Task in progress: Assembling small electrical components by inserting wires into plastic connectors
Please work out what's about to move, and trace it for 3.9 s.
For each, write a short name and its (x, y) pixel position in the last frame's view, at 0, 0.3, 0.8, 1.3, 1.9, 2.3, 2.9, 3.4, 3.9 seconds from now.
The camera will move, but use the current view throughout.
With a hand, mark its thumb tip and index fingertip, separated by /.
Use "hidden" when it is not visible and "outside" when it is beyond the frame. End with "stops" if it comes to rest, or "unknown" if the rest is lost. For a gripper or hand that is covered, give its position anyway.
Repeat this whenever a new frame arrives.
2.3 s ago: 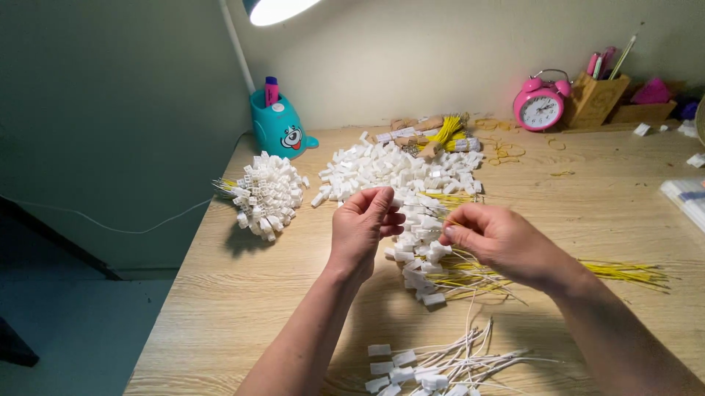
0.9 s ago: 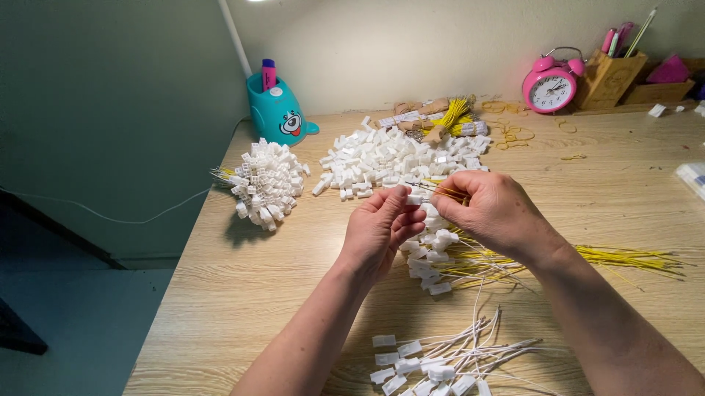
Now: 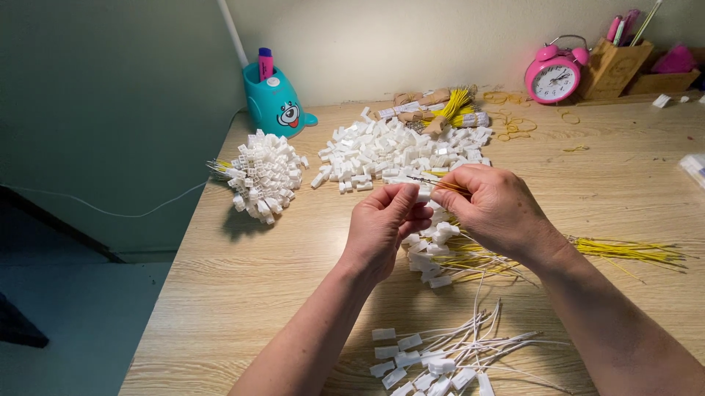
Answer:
a few yellow wires with metal tips: (445, 185) (444, 187) (445, 186) (444, 187) (467, 187) (481, 154) (490, 149) (470, 159) (453, 178)
white plastic connector with wire: (485, 385) (485, 385) (485, 385) (485, 385) (485, 385) (484, 356) (483, 310) (428, 184) (442, 195)
left hand: (413, 185)/(415, 192) (413, 185)/(414, 192) (413, 184)/(415, 191) (415, 186)/(417, 192) (423, 210)/(422, 199) outside/(499, 382) (476, 312)/(476, 306) (416, 172)/(428, 166) (439, 178)/(442, 174)
right hand: (438, 194)/(438, 198) (436, 195)/(434, 199) (435, 194)/(436, 196) (435, 194)/(436, 195) (468, 194)/(462, 191) (480, 165)/(475, 157) (486, 160)/(480, 156) (477, 165)/(464, 173) (458, 185)/(455, 195)

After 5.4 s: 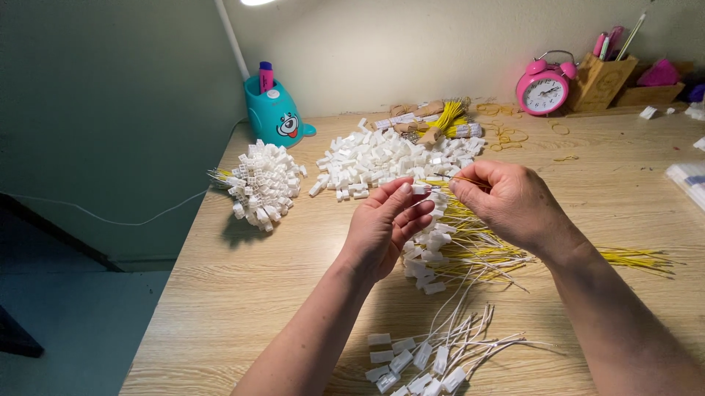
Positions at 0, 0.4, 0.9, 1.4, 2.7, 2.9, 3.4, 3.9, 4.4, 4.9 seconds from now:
a few yellow wires with metal tips: (460, 180) (461, 181) (454, 187) (453, 188) (476, 159) stops
left hand: (407, 186)/(412, 181) (410, 187)/(414, 183) (412, 191)/(415, 186) (416, 195)/(418, 189) (439, 357)/(431, 336) (457, 388)/(438, 353) (442, 363)/(433, 351) (441, 358)/(426, 331) (426, 362)/(419, 350) (431, 346)/(425, 333)
right hand: (455, 188)/(457, 193) (455, 190)/(455, 194) (446, 198)/(446, 200) (443, 201)/(443, 202) (485, 156)/(479, 152) (480, 164)/(474, 158) (480, 170)/(475, 160) stops

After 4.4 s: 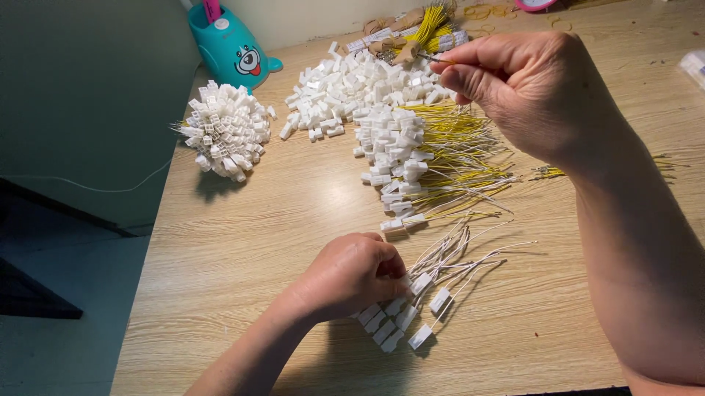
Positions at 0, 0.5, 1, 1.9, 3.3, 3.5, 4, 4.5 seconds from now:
a few yellow wires with metal tips: (436, 59) (439, 60) (438, 59) (430, 75) (426, 97) (428, 96) (435, 78) (424, 92)
white plastic connector with wire: hidden hidden hidden (392, 92) (396, 100) (398, 103) (402, 101) (410, 110)
left hand: (403, 290)/(398, 280) (406, 275)/(401, 263) (432, 333)/(422, 336) (375, 70)/(398, 84) (377, 81)/(401, 96) (380, 82)/(403, 97) (397, 101)/(404, 92) (407, 114)/(408, 98)
right hand: (443, 75)/(438, 66) (444, 74)/(439, 64) (443, 74)/(438, 65) (441, 80)/(443, 78) (433, 99)/(445, 106) (437, 97)/(449, 106) (446, 81)/(452, 85) (436, 89)/(444, 97)

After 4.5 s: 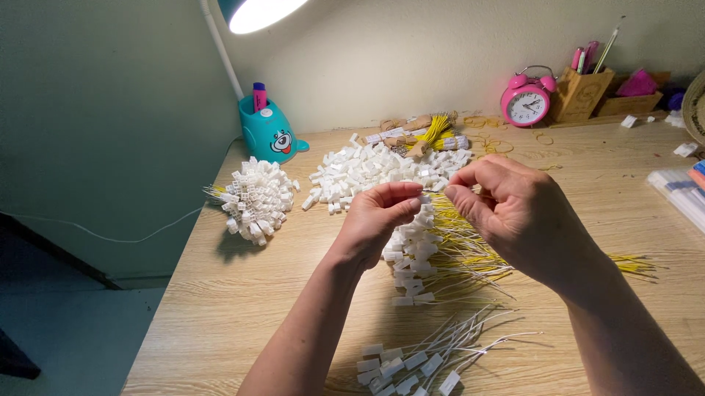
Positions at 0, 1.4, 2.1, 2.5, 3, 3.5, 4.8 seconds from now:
bundle of yellow wires: (628, 264) (628, 264) (628, 264) (628, 264) (628, 264) (628, 264) (658, 241)
left hand: (420, 203)/(421, 189) (419, 207)/(422, 189) (424, 204)/(422, 183) (422, 203)/(418, 181) (425, 203)/(420, 180) (404, 242)/(408, 236) (457, 358)/(455, 330)
right hand: (450, 191)/(456, 197) (455, 200)/(464, 209) (449, 202)/(453, 210) (443, 200)/(448, 207) (445, 196)/(444, 201) (487, 187)/(479, 182) (645, 239)/(648, 247)

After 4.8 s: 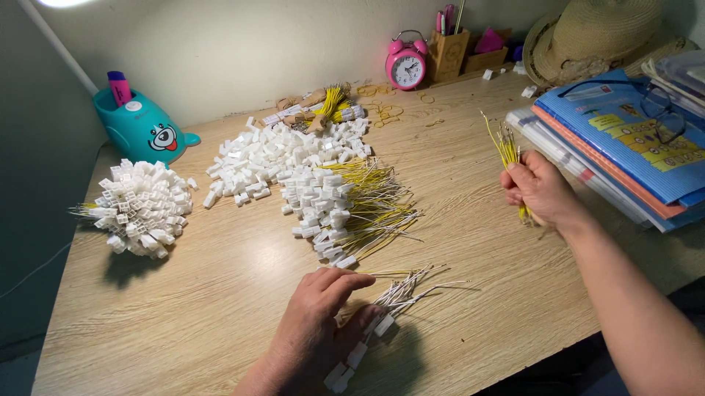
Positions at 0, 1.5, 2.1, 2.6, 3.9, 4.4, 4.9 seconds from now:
bundle of yellow wires: (512, 165) (482, 158) (358, 194) (369, 198) (410, 174) (426, 170) (395, 195)
left hand: (378, 307)/(373, 282) (337, 253)/(341, 234) (343, 205)/(339, 199) (342, 211)/(343, 212) (358, 266)/(348, 270) (361, 253)/(348, 253) (312, 268)/(313, 266)
right hand: (508, 168)/(511, 173) (469, 153)/(457, 154) (350, 195)/(366, 215) (358, 208)/(362, 214) (388, 184)/(392, 186) (404, 178)/(406, 178) (382, 201)/(382, 200)

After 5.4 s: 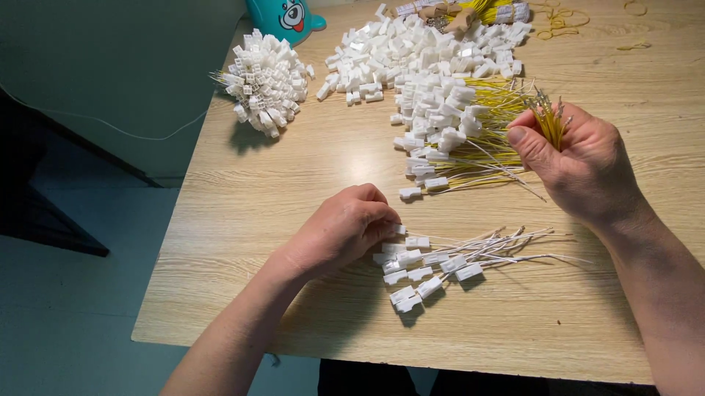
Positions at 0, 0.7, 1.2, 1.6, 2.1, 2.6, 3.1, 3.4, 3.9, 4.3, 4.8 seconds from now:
bundle of yellow wires: (551, 125) (568, 61) (505, 64) (503, 68) (500, 75) (499, 72) (493, 84) (491, 84) (494, 79) (495, 76) (482, 84)
white plastic connector with wire: (397, 229) (440, 86) (440, 91) (444, 95) (443, 99) stops
left hand: (390, 227)/(397, 228) (432, 94)/(437, 78) (432, 93)/(436, 80) (436, 98)/(441, 84) (432, 102)/(442, 88) (434, 101)/(445, 86) (434, 99)/(447, 89) (431, 97)/(444, 89) (430, 94)/(442, 83) (433, 95)/(444, 83) (437, 97)/(445, 86)
right hand: (513, 133)/(517, 137) (536, 81)/(533, 77) (485, 79)/(486, 78) (491, 83)/(487, 79) (489, 93)/(482, 88) (486, 97)/(481, 94) (480, 98)/(477, 91) (480, 103)/(474, 95) (482, 98)/(477, 99) (486, 93)/(476, 95) (476, 102)/(469, 103)

